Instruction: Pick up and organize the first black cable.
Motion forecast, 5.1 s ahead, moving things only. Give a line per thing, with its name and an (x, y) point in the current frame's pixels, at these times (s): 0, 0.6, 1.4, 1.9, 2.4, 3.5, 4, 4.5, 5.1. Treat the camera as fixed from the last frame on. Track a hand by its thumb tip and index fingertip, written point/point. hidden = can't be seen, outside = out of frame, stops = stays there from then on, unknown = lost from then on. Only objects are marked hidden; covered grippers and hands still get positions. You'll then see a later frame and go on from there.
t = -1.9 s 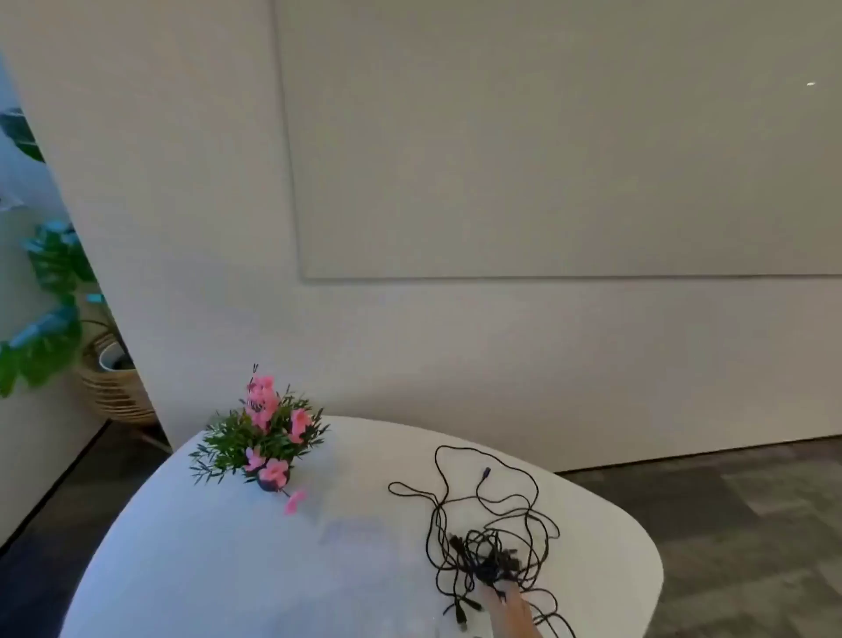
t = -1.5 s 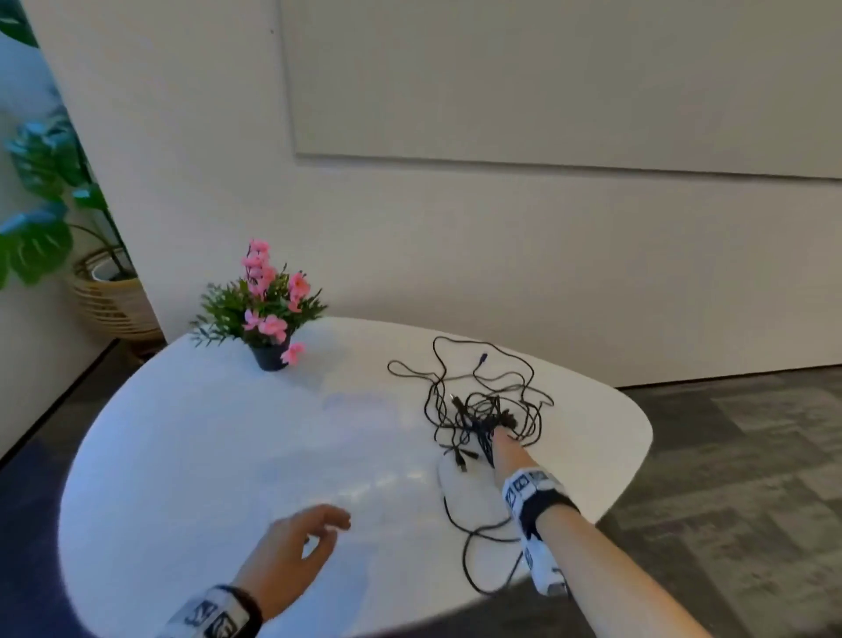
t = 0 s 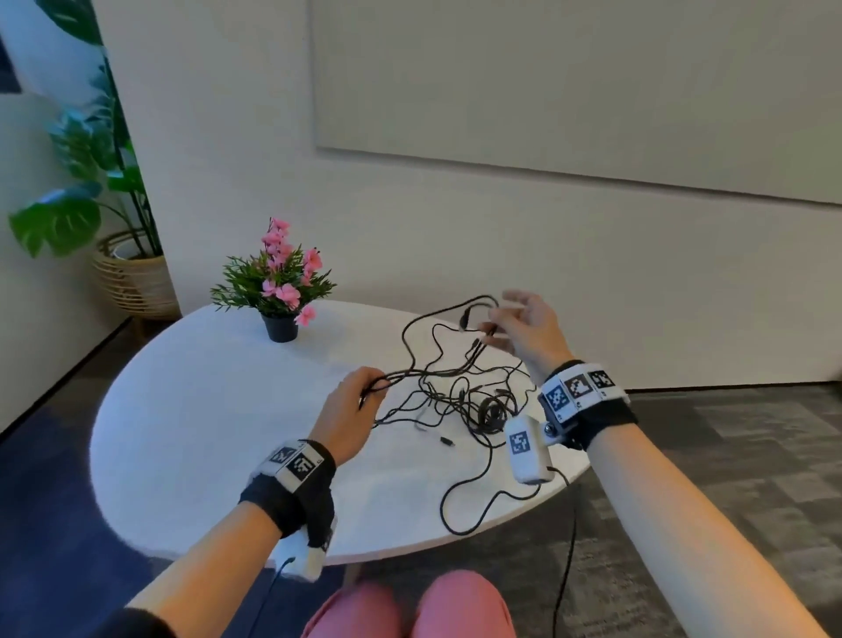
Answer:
black cable (first): (414, 375) (397, 370) (361, 242) (345, 268) (350, 287) (388, 266) (404, 258) (366, 258) (381, 242)
tangle of black cables: (476, 395) (467, 396) (510, 409) (488, 396) (440, 388) stops
left hand: (381, 384)/(386, 386) (382, 379)/(388, 389) (337, 213)/(350, 220) (336, 213)/(344, 229) (372, 238)/(386, 245) (360, 231)/(379, 253) (340, 254)/(352, 278) (320, 204)/(340, 223) (258, 192)/(291, 207)
right hand: (488, 315)/(499, 298) (468, 412)/(466, 412) (513, 324)/(508, 326) (533, 337)/(529, 344) (404, 266)/(435, 233) (393, 274)/(380, 303) (463, 267)/(442, 280) (384, 291)/(372, 315) (472, 264)/(457, 282)

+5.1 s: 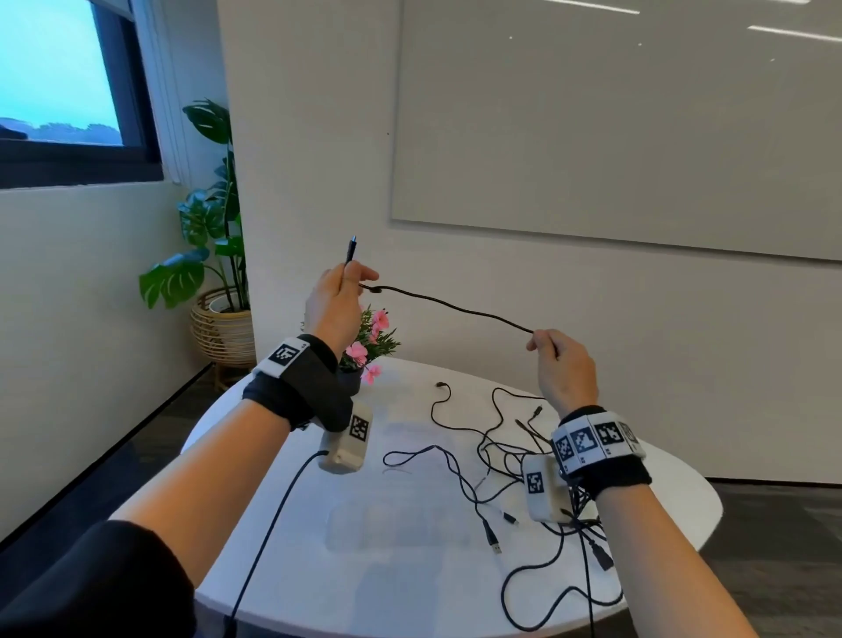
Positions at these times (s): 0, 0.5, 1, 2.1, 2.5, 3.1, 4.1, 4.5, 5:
black cable (first): (454, 308) (458, 328) (448, 347) (458, 345) (413, 354) (456, 382) (430, 389) (425, 348) (394, 386)
left hand: (350, 262)/(377, 275) (425, 320)/(436, 306) (428, 322)/(446, 333) (440, 341)/(437, 375) (384, 309)/(408, 334) (467, 371)/(465, 407) (431, 357)/(427, 393) (419, 337)/(436, 360) (355, 301)/(373, 319)
right hand: (542, 331)/(527, 348) (470, 337)/(468, 314) (466, 348)/(454, 364) (483, 345)/(483, 357) (434, 387)/(419, 403) (459, 372)/(468, 380) (446, 383)/(440, 390) (474, 369)/(463, 388) (447, 402)/(432, 404)

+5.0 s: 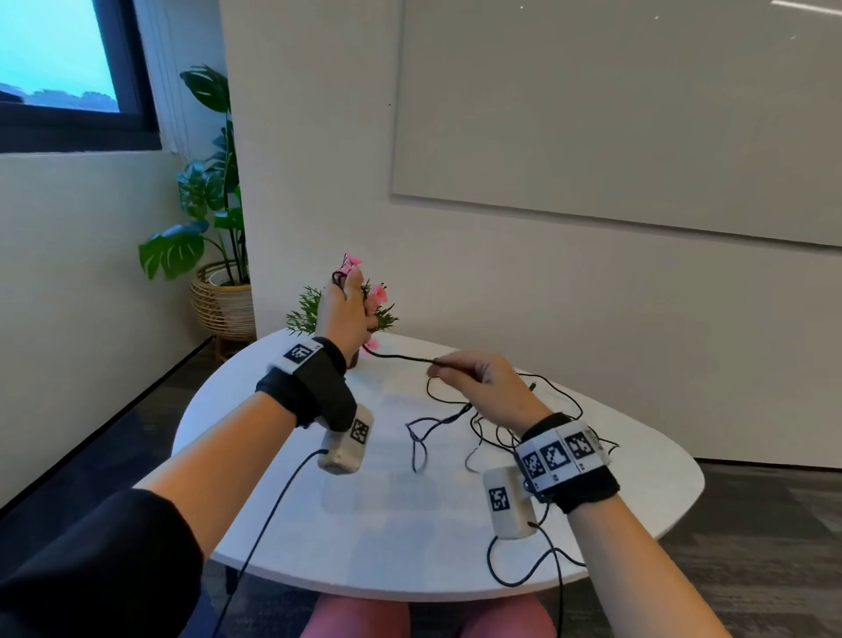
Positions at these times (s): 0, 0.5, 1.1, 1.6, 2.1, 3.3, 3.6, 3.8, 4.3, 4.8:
black cable (first): (388, 354) (422, 353) (368, 311) (202, 320) (372, 353) (408, 397) (391, 369) (383, 360) (366, 329) (401, 370)
left hand: (352, 270)/(370, 288) (448, 359)/(419, 382) (369, 290)/(395, 294) (191, 295)/(211, 314) (377, 323)/(381, 334) (417, 362)/(414, 417) (413, 347)/(414, 371) (383, 323)/(413, 336) (386, 313)/(387, 340) (424, 369)/(417, 390)
right hand: (439, 369)/(425, 371) (444, 337)/(443, 332) (447, 377)/(448, 395) (564, 423)/(561, 430) (457, 392)/(450, 383) (428, 376)/(427, 382) (444, 355)/(437, 371) (440, 362)/(434, 374) (421, 405)/(411, 419) (447, 363)/(447, 378)

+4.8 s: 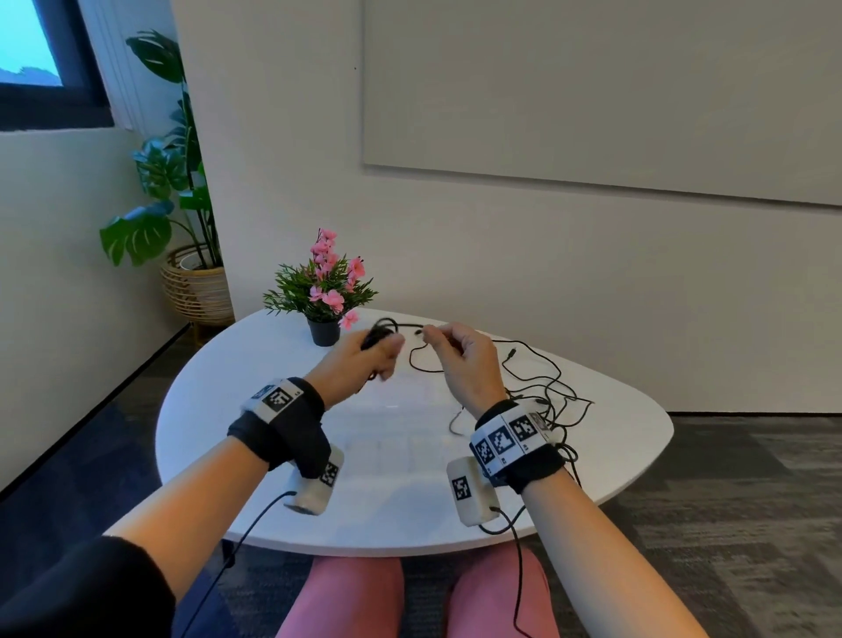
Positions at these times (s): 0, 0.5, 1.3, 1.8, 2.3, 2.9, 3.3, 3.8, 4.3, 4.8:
black cable (first): (379, 337) (337, 310) (389, 386) (396, 370) (410, 407) (396, 348) (435, 399) (431, 381) (428, 365) (458, 385)
left hand: (402, 335)/(396, 355) (336, 273)/(346, 294) (392, 409)/(398, 382) (397, 384)/(399, 377) (391, 406)/(400, 406) (383, 346)/(383, 338) (420, 395)/(431, 391) (412, 382)/(426, 366) (415, 369)/(416, 353) (442, 402)/(440, 372)
right hand: (424, 327)/(426, 342) (377, 386)/(365, 398) (394, 376)/(396, 375) (402, 365)/(405, 367) (415, 371)/(407, 376) (411, 394)/(410, 397) (423, 378)/(425, 378) (442, 371)/(434, 369) (433, 364)/(424, 362) (469, 379)/(461, 378)

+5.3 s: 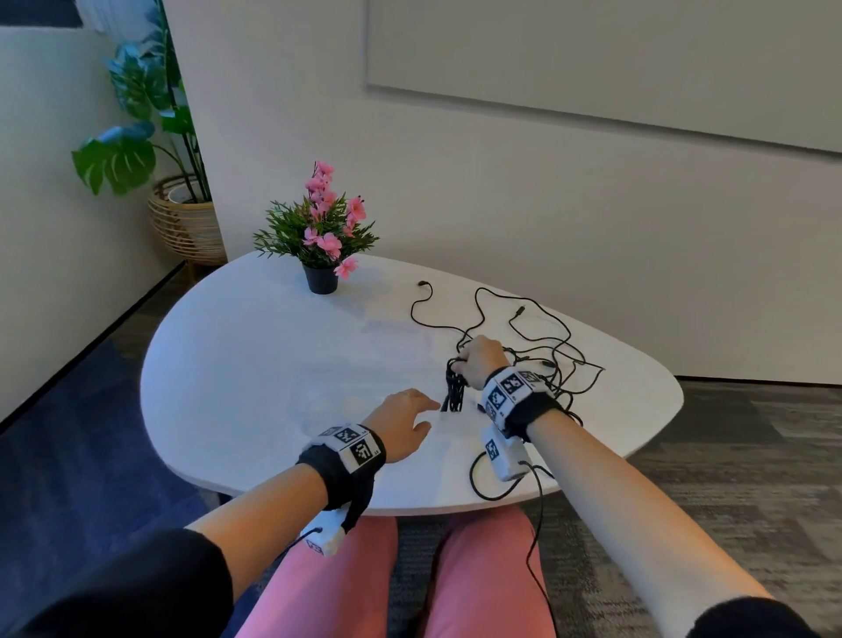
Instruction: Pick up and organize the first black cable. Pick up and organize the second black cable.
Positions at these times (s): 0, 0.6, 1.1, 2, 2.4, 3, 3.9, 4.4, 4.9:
black cable (first): (454, 385) (447, 412) (453, 422) (439, 420) (393, 390) stops
black cable (second): (454, 329) (454, 329) (454, 329) (454, 329) (454, 329) (488, 290) (467, 287) (468, 267) (459, 271)
tangle of black cables: (550, 371) (550, 371) (550, 371) (550, 371) (536, 357) (517, 352) (546, 375) stops
clear plastic organizer box: (368, 405) (368, 405) (368, 405) (386, 413) (351, 398) (334, 402) stops
left hand: (428, 417)/(438, 398) (432, 415)/(441, 397) (440, 403)/(449, 395) (441, 418)/(447, 410) (400, 371)/(407, 369) (460, 302)/(468, 296) (456, 262)/(467, 267) (432, 285)/(435, 305) (403, 276)/(399, 301)
right hand: (453, 363)/(468, 375) (439, 401)/(454, 400) (462, 412)/(456, 412) (513, 395)/(514, 382) (530, 370)/(526, 378) (519, 258)/(513, 244) (546, 256)/(562, 227) (547, 245)/(525, 255) (572, 266)/(554, 256)

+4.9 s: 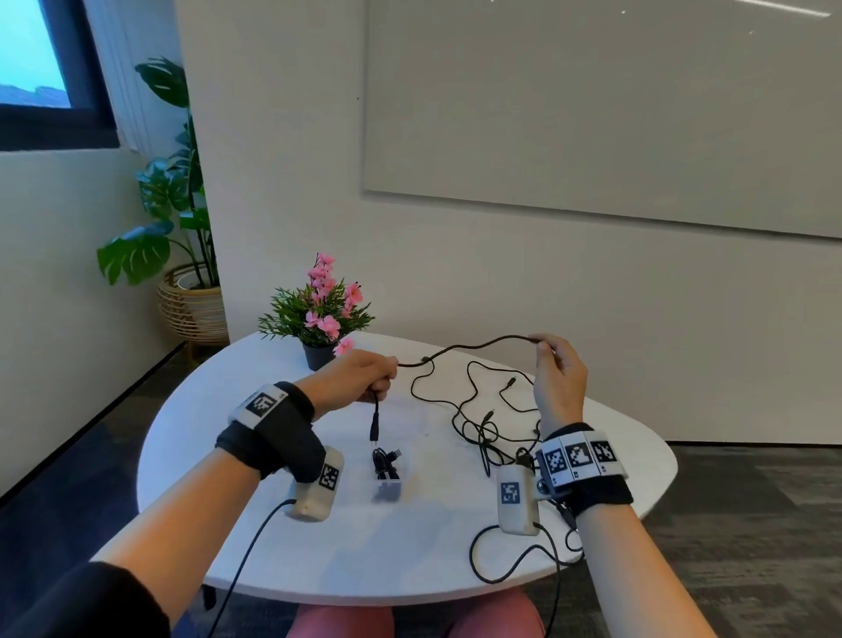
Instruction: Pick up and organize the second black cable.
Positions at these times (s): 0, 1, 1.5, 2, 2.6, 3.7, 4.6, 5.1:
black cable (second): (447, 350) (422, 371) (381, 348) (406, 389) (366, 358) (353, 359) (347, 342) (368, 382)
left hand: (397, 356)/(394, 379) (429, 383)/(414, 394) (352, 307)/(381, 318) (411, 361)/(410, 412) (346, 309)/(367, 330) (343, 307)/(354, 327) (326, 300)/(354, 310) (367, 348)/(354, 383)
right hand: (546, 343)/(530, 335) (455, 356)/(445, 363) (404, 403)/(389, 413) (417, 372)/(423, 373) (393, 436)/(383, 445) (402, 437)/(378, 433) (432, 382)/(430, 401) (434, 364)/(430, 368)

